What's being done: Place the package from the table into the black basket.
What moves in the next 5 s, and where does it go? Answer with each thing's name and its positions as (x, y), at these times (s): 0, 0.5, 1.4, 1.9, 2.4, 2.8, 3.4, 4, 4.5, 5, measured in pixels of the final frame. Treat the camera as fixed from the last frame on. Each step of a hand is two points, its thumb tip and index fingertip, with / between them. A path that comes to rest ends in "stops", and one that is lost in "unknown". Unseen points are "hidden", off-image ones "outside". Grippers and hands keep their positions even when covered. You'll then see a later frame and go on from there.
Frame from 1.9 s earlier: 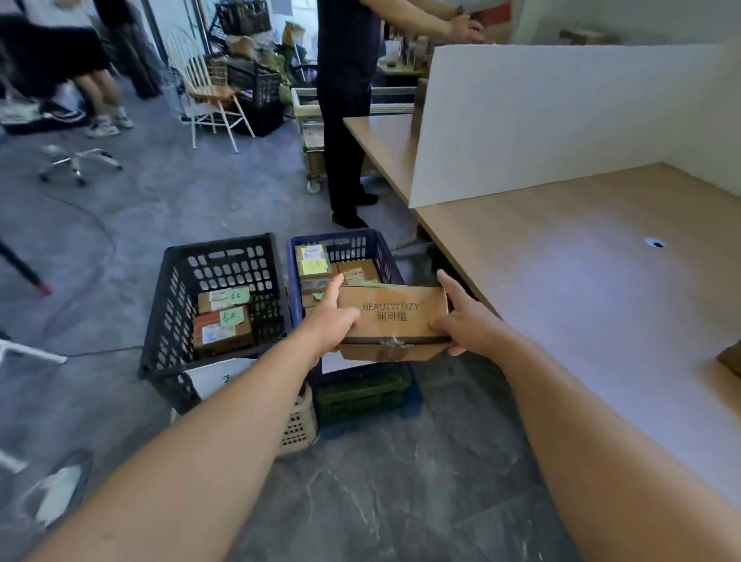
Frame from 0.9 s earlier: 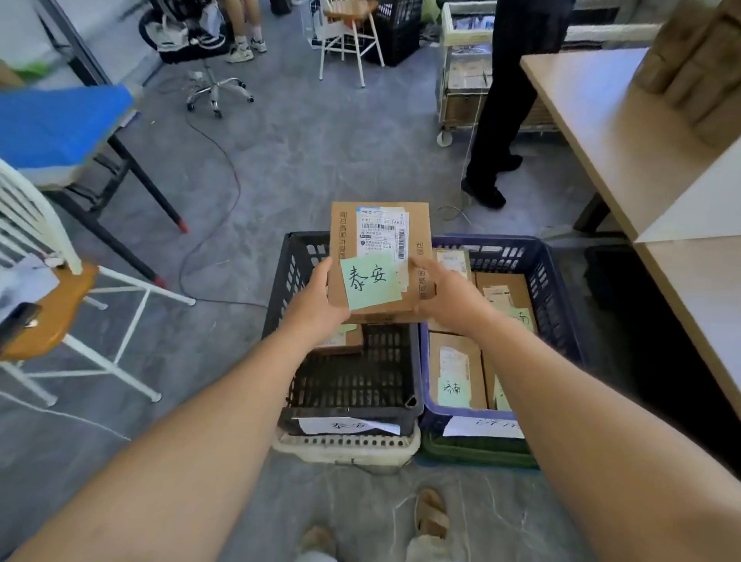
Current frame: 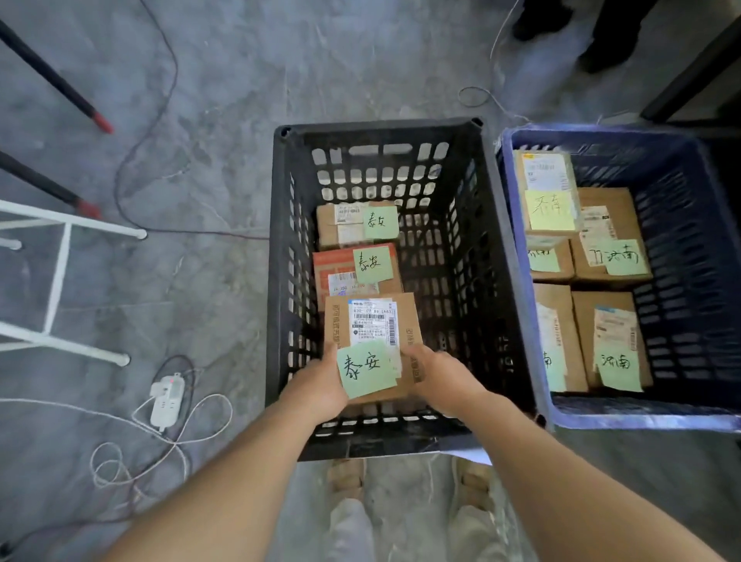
flat cardboard box with printed brand name: (373, 345) (353, 353) (352, 335) stops
left hand: (344, 394)/(338, 338) (330, 390)/(327, 358) (470, 372)/(452, 291) outside unknown
right hand: (415, 380)/(397, 341) (397, 386)/(382, 352) (530, 370)/(562, 301) outside unknown

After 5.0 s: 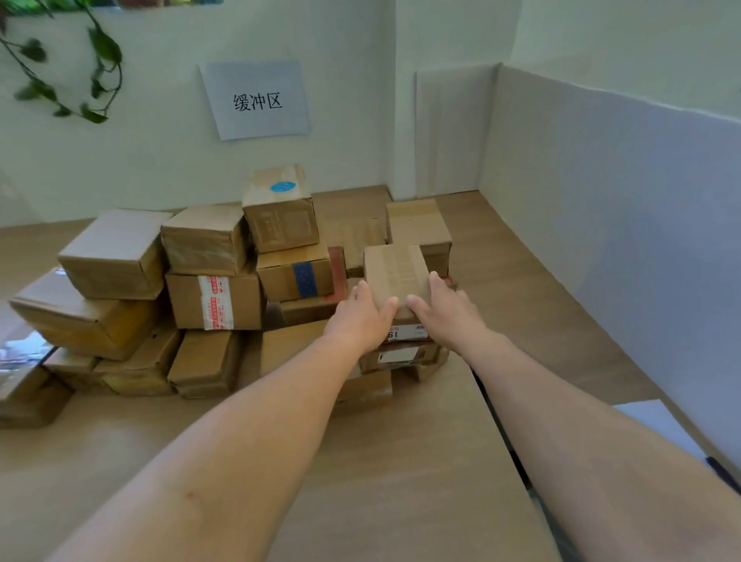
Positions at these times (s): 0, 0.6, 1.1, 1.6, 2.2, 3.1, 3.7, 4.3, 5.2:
narrow cardboard box: (397, 286) (304, 285) (175, 383) outside outside hidden hidden hidden hidden
left hand: (395, 297)/(366, 281) (300, 312)/(260, 272) (139, 363)/(113, 374) outside unknown
right hand: (410, 293)/(429, 278) (319, 314)/(335, 266) (154, 377)/(194, 339) outside outside unknown

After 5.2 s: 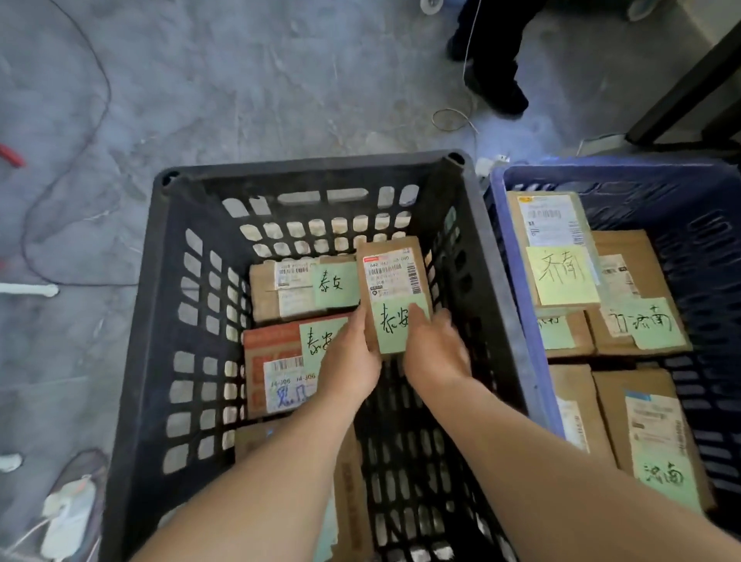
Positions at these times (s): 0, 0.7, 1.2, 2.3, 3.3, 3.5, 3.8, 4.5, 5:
left hand: (377, 338)/(369, 293) (352, 361)/(341, 308) outside/(285, 423) unknown
right hand: (412, 330)/(412, 308) (406, 380)/(401, 320) outside/(552, 364) unknown

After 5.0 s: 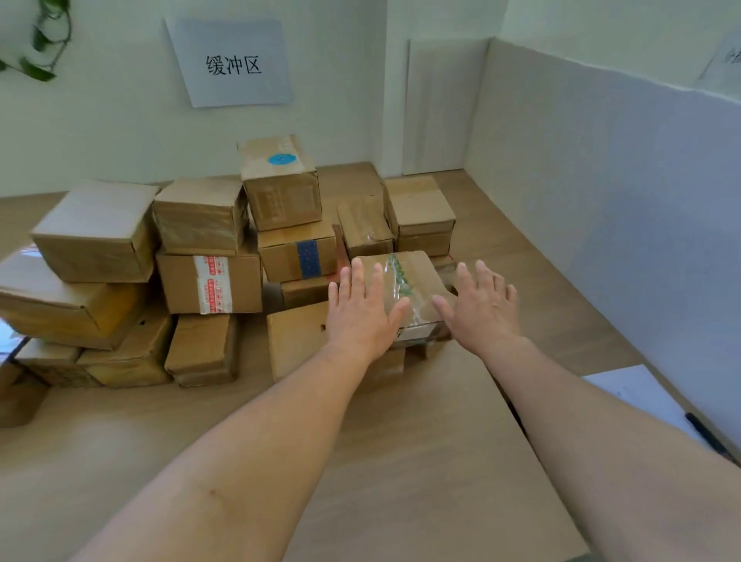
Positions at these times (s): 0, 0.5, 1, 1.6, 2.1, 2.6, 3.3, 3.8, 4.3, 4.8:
cardboard box with green-printed tape: (405, 293) (398, 295) (360, 290) (168, 382) outside hidden hidden hidden hidden hidden
left hand: (402, 295)/(374, 258) (398, 303)/(349, 273) (352, 308)/(292, 264) (139, 407)/(43, 379) outside unknown
right hand: (436, 292)/(464, 259) (418, 296)/(438, 259) (378, 289)/(400, 242) (171, 361)/(213, 322) outside unknown

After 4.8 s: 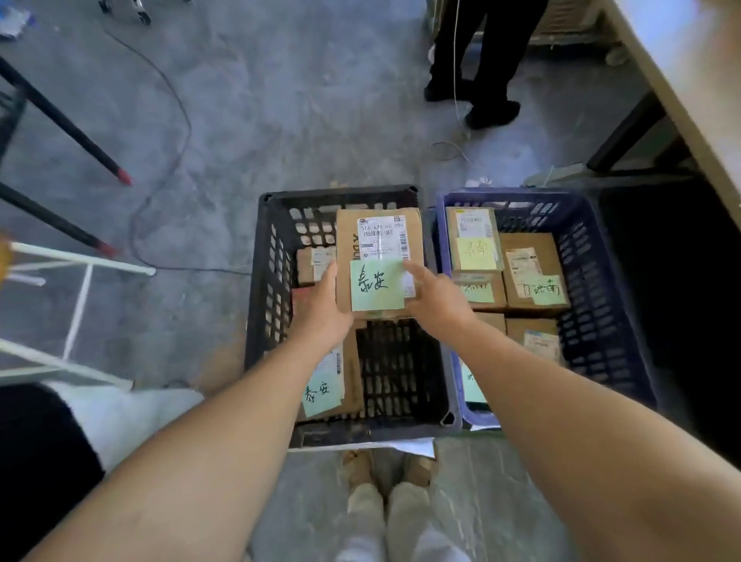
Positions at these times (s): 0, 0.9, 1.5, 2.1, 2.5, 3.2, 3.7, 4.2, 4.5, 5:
cardboard box with green-printed tape: (380, 262) (389, 348) (388, 359) (386, 368) (386, 370) (386, 370) (386, 370) (386, 370) hidden hidden
left hand: (356, 309)/(336, 252) (374, 388)/(371, 352) (359, 337)/(365, 314) (355, 340)/(349, 311) (368, 331)/(356, 295) (545, 480)/(524, 388) outside unknown
right hand: (413, 295)/(405, 255) (395, 372)/(400, 353) (388, 333)/(389, 312) (396, 353)/(390, 318) (394, 334)/(402, 298) (566, 502)/(625, 428) outside unknown

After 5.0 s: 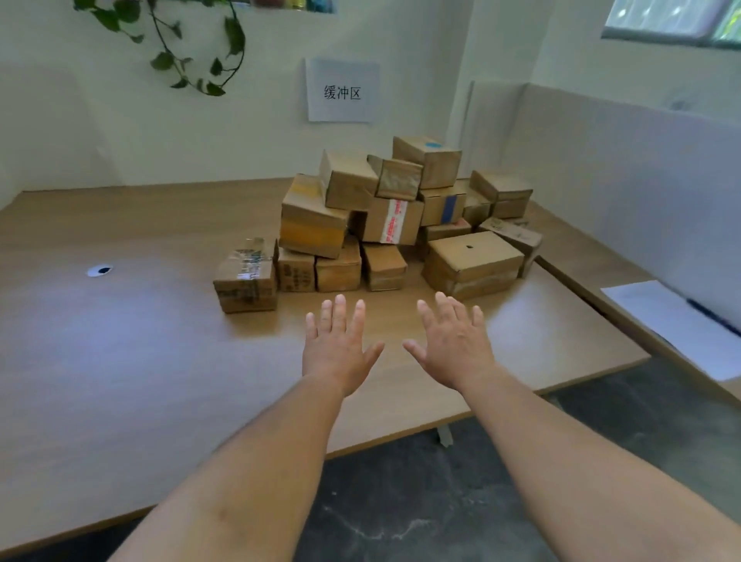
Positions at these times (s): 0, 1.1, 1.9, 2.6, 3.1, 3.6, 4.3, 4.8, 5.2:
wide cardboard box with a small hole: (472, 264) (472, 264) (462, 273) (415, 319) (333, 372) (214, 480) outside outside outside
left hand: (381, 337)/(359, 295) (477, 249)/(453, 230) (460, 275)/(419, 260) (378, 278)/(355, 314) (283, 396)/(249, 418) outside outside outside unknown
right hand: (404, 336)/(420, 294) (511, 247)/(520, 231) (490, 258)/(498, 252) (446, 253)/(446, 270) (376, 316)/(376, 315) (277, 423)/(238, 359) outside outside outside

